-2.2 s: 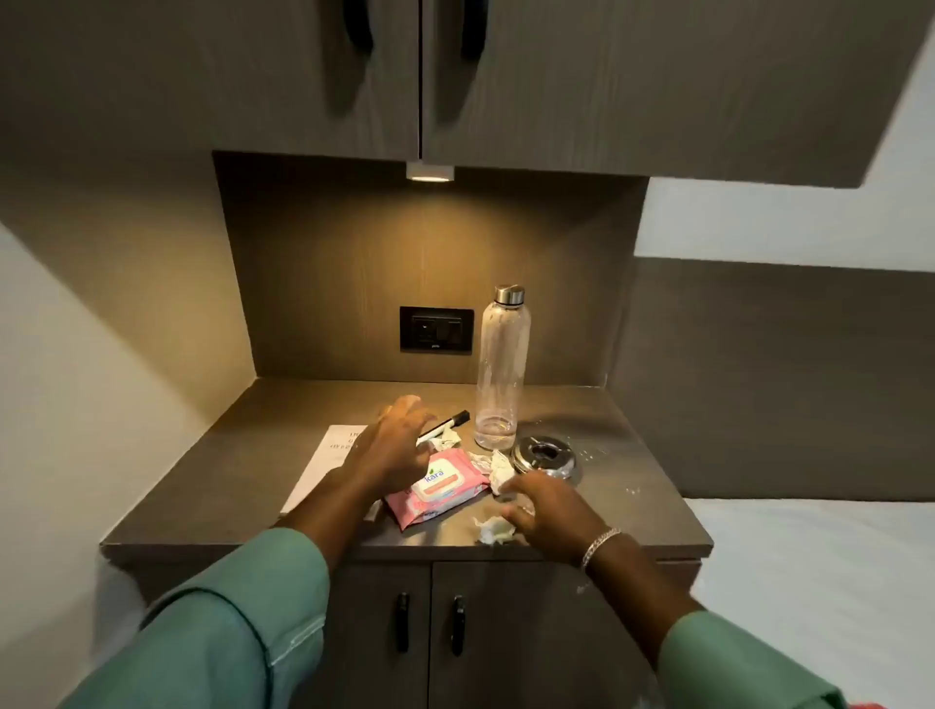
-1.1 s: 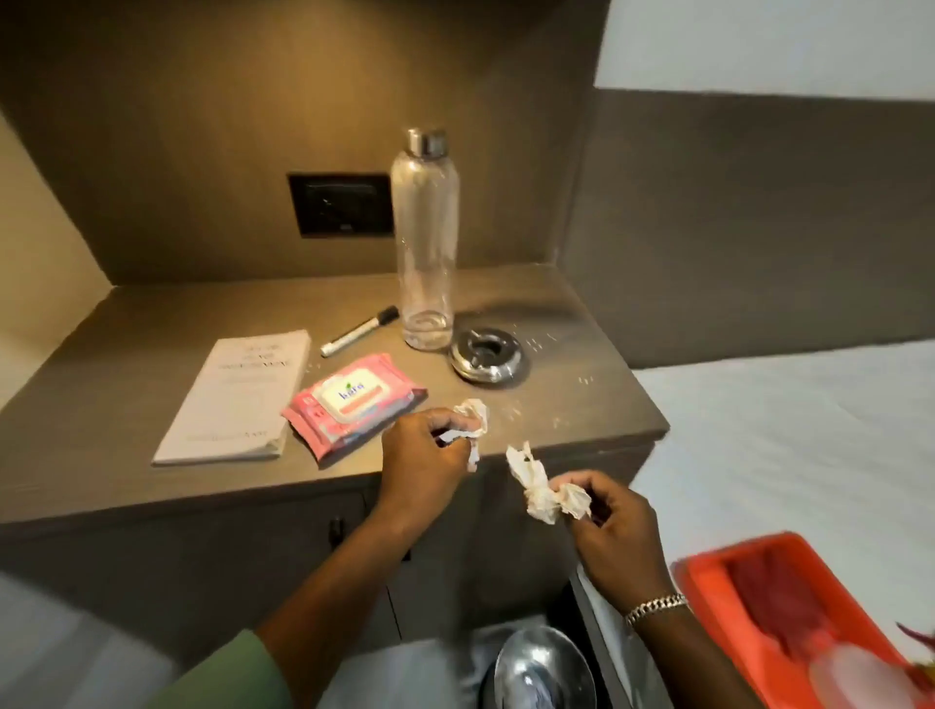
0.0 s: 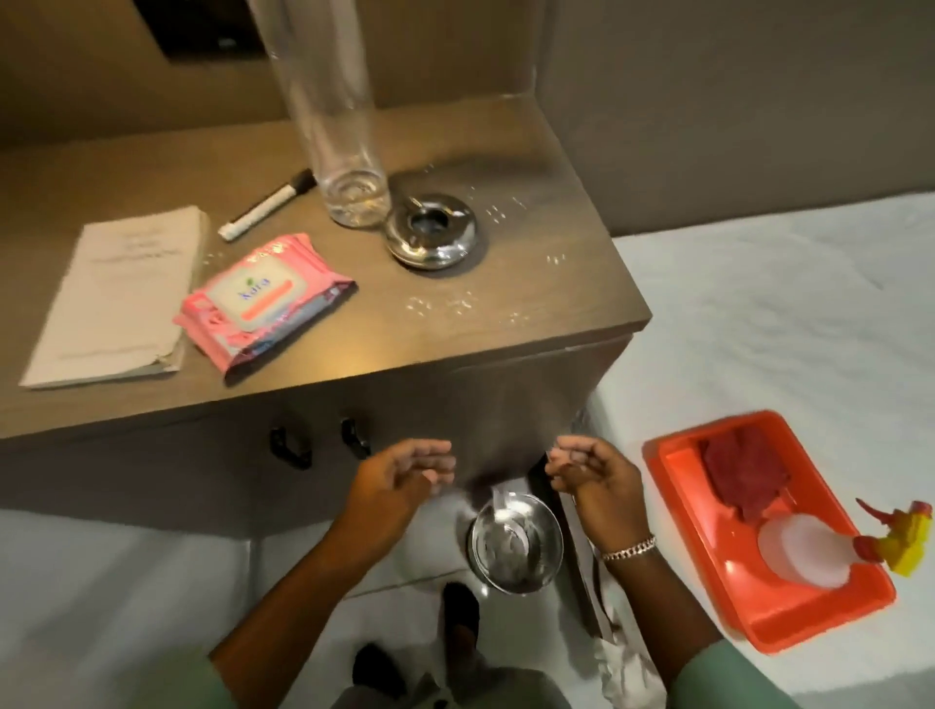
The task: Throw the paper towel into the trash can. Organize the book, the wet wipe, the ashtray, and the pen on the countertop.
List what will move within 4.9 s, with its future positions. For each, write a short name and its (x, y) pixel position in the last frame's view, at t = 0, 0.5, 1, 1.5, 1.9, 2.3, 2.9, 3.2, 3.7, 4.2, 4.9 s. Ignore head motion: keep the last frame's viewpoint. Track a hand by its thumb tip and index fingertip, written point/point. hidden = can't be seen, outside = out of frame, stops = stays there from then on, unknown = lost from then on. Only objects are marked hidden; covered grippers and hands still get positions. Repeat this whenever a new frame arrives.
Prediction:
white paperback book: (120, 295) (118, 288) outside outside stops
pink wet wipes pack: (263, 300) (263, 300) (263, 300) (267, 306) (108, 219) outside outside stops
round steel ashtray: (431, 231) (431, 231) (431, 231) (431, 231) (431, 231) (431, 231) (431, 231) (412, 245) (13, 211) outside outside
black and white marker pen: (267, 205) (267, 205) (267, 205) (267, 205) (267, 205) (267, 205) (267, 205) (267, 205) (267, 205) (267, 205) (7, 229)
left hand: (431, 476)/(449, 451) (145, 372)/(131, 323) outside (189, 316)/(198, 296) outside outside (329, 230)/(337, 229) (365, 231)/(373, 225) outside outside outside
right hand: (562, 466)/(558, 447) (149, 319)/(134, 299) (94, 298)/(95, 259) (286, 264)/(299, 252) (115, 188)/(105, 165) (15, 131)/(30, 123) (449, 209)/(441, 192) (433, 237)/(437, 229) (39, 210)/(24, 206) (177, 202)/(194, 185) outside

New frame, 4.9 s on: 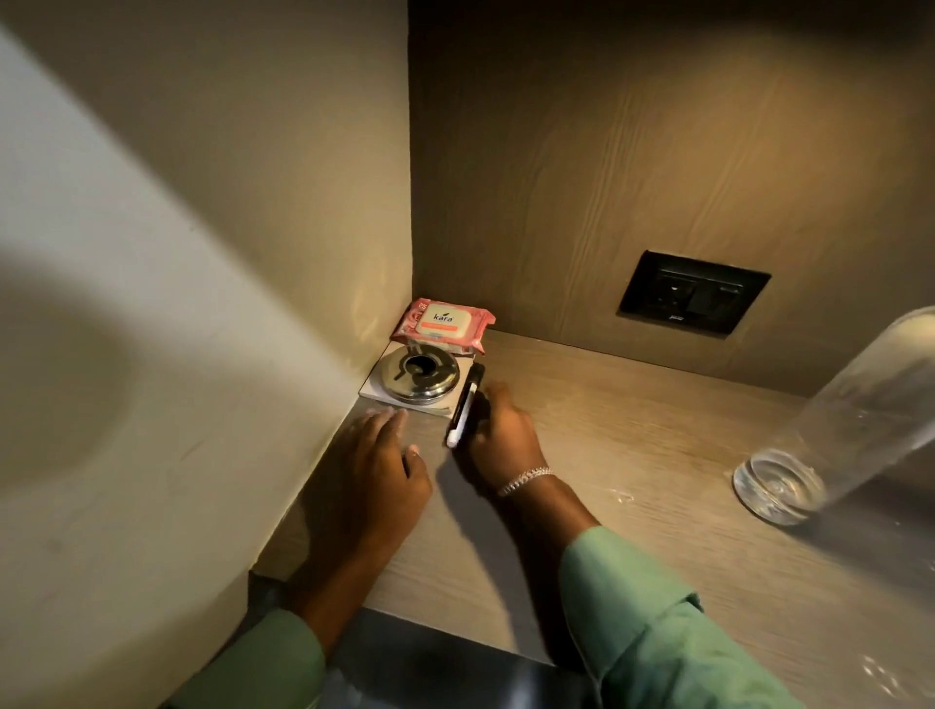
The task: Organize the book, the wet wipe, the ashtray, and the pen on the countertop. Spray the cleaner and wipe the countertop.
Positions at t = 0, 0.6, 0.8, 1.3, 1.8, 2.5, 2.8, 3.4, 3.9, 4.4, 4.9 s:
clear water bottle with steel cap: (847, 420) (832, 383) (700, 323) (522, 262) (532, 275) stops
left hand: (414, 446)/(400, 407) (749, 431)/(742, 424) (640, 359)/(661, 378) (497, 232)/(506, 260) (782, 495)/(795, 449) outside outside outside outside outside outside
right hand: (475, 423)/(474, 395) (753, 476)/(800, 437) (653, 406)/(683, 363) (524, 308)/(544, 275) (821, 531)/(818, 511) outside outside outside outside outside outside

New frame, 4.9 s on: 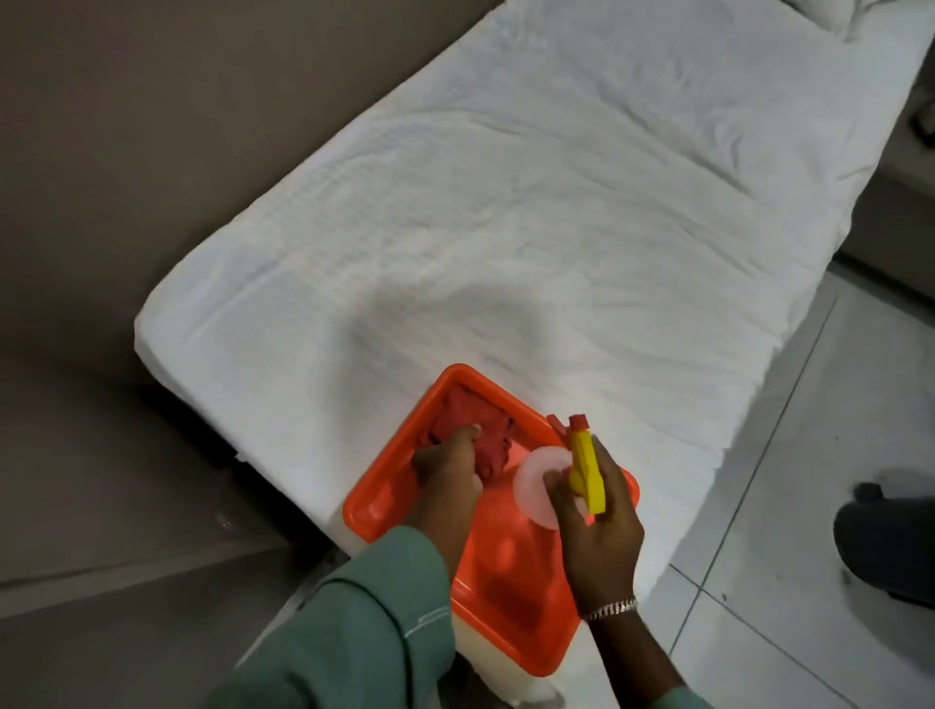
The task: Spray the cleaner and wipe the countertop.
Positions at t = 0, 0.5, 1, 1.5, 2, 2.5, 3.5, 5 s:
spray bottle with yellow trigger: (561, 479) (531, 604) hidden hidden hidden hidden hidden hidden
red cleaning cloth: (472, 428) (272, 489) hidden hidden outside outside outside hidden
left hand: (484, 422)/(442, 435) (214, 585)/(199, 532) unknown
right hand: (554, 480)/(588, 442) outside unknown

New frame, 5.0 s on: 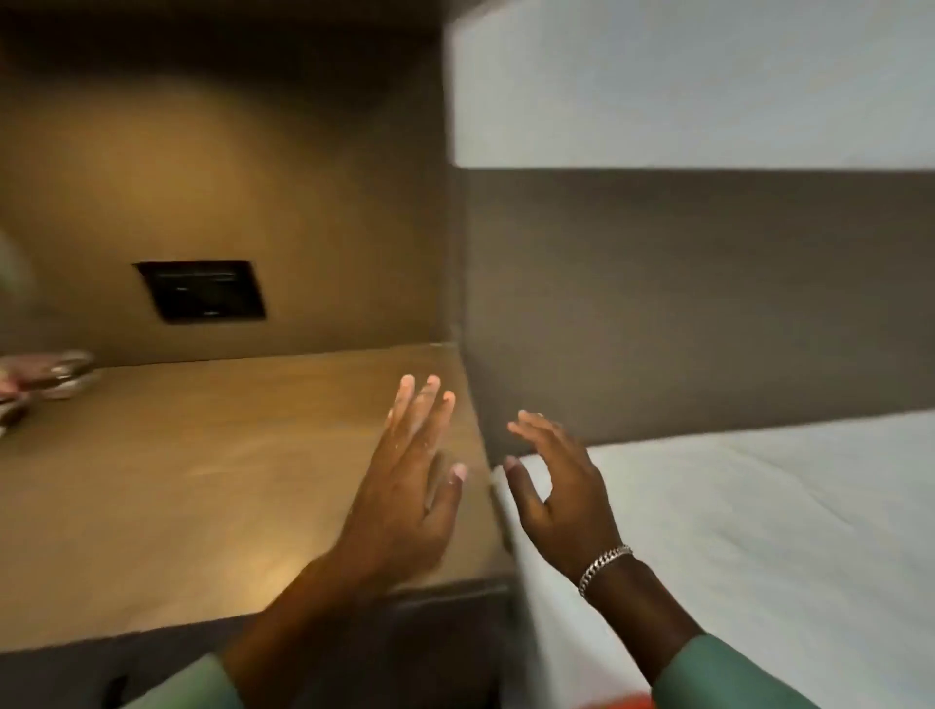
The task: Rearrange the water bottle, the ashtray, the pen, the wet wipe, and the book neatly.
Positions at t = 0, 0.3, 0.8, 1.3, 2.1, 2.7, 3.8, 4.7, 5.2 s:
white paperback book: outside outside outside outside outside outside outside outside (74, 414)
pink wet wipes pack: (15, 376) (15, 376) (15, 376) (15, 376) (15, 376) (15, 376) (8, 370) (51, 375) (72, 380)
round steel ashtray: outside outside outside outside outside outside (277, 367) stops
black and white marker pen: outside outside outside outside outside outside outside (163, 380) (163, 380)
clear water bottle with steel cap: (32, 322) (32, 322) outside (203, 297) stops
left hand: (463, 464)/(452, 391) (106, 358)/(72, 313) outside/(5, 267) (192, 277)/(233, 286) (96, 312)/(98, 299) outside outside/(7, 357) (1, 376)/outside (47, 374)/(12, 366)
right hand: (513, 462)/(512, 428) (223, 372)/(227, 356) outside (231, 216)/(212, 251) (199, 243)/(210, 267) outside outside/(1, 425) outside (68, 457)/(88, 457)

